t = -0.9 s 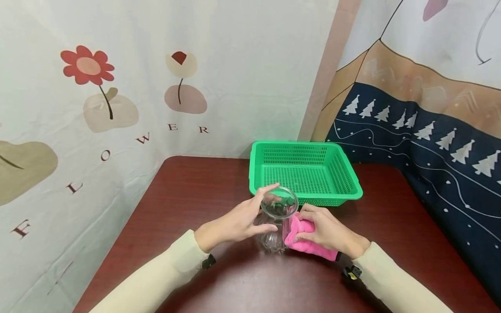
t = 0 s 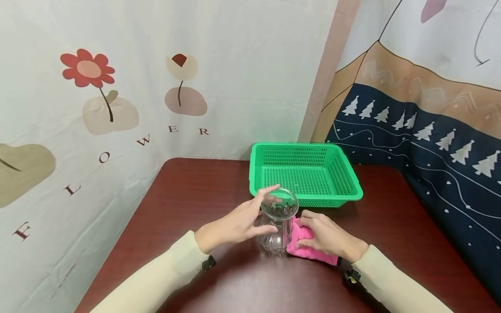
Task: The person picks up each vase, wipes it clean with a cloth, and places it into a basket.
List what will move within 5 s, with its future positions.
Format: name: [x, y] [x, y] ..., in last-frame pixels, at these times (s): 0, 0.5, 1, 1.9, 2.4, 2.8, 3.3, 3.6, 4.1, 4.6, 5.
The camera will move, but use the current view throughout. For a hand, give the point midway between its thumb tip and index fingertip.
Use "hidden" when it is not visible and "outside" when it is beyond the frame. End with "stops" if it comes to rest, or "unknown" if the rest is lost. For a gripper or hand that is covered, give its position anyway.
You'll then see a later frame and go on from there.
pink cloth: [310, 243] [309, 242] [309, 241] [308, 237] [306, 232] [306, 229] [307, 225] [309, 223] stops
right hand: [288, 238] [288, 238] [287, 238] [288, 231] [287, 224] [287, 219] [288, 214] [291, 211] stops

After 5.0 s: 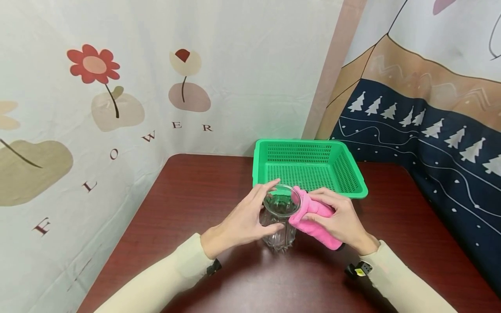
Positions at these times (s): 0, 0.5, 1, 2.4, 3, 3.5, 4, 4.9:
pink cloth: [314, 220] [318, 216] hidden [319, 218] [316, 219] [311, 220] [308, 223] [304, 231]

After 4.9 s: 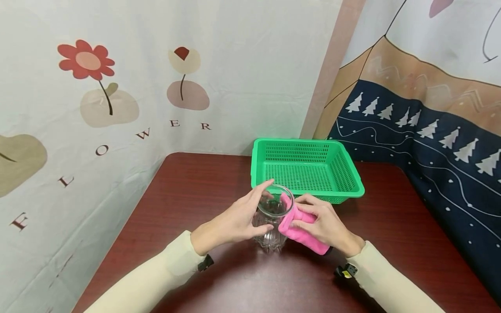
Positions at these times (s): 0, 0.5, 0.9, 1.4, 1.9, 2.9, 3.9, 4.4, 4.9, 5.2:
pink cloth: [302, 229] [304, 233] [305, 237] [306, 238] [306, 239] [306, 239] [305, 233] [303, 228] [304, 225] [306, 221]
right hand: [283, 218] [283, 227] [283, 233] [284, 236] [284, 234] [284, 233] [285, 224] [283, 216] [285, 212] [288, 208]

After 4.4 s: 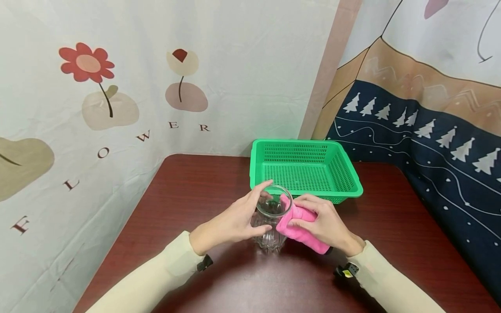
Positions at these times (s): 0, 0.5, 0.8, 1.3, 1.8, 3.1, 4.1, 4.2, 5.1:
pink cloth: [301, 228] [302, 224] [304, 221] [304, 221] [303, 223] [304, 232] [305, 237] stops
right hand: [282, 216] [284, 211] [286, 208] [285, 208] [283, 213] [283, 224] [283, 234] stops

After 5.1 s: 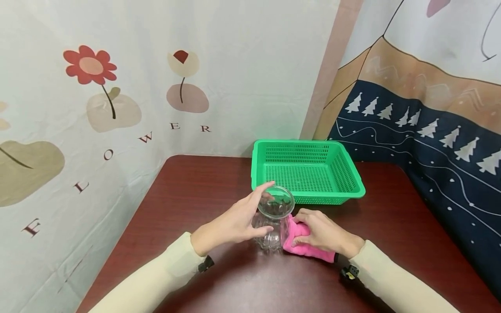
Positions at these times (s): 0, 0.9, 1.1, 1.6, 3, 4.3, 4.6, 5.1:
pink cloth: [306, 239] [305, 240] [305, 240] [305, 238] [304, 225] [307, 219] stops
right hand: [285, 235] [284, 235] [284, 235] [283, 231] [283, 214] [287, 208] stops

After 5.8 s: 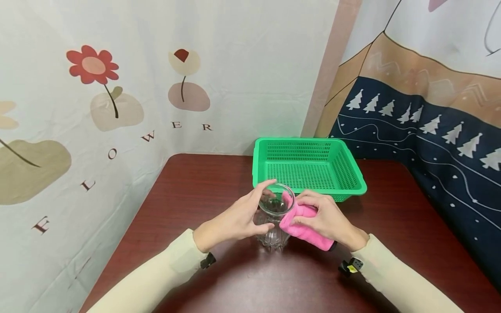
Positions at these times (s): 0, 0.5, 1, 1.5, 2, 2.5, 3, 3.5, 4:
pink cloth: [305, 225] [307, 231] stops
right hand: [284, 215] [286, 223] [286, 228] [286, 232] [286, 231] [287, 231] [285, 229] [284, 228] [285, 224]

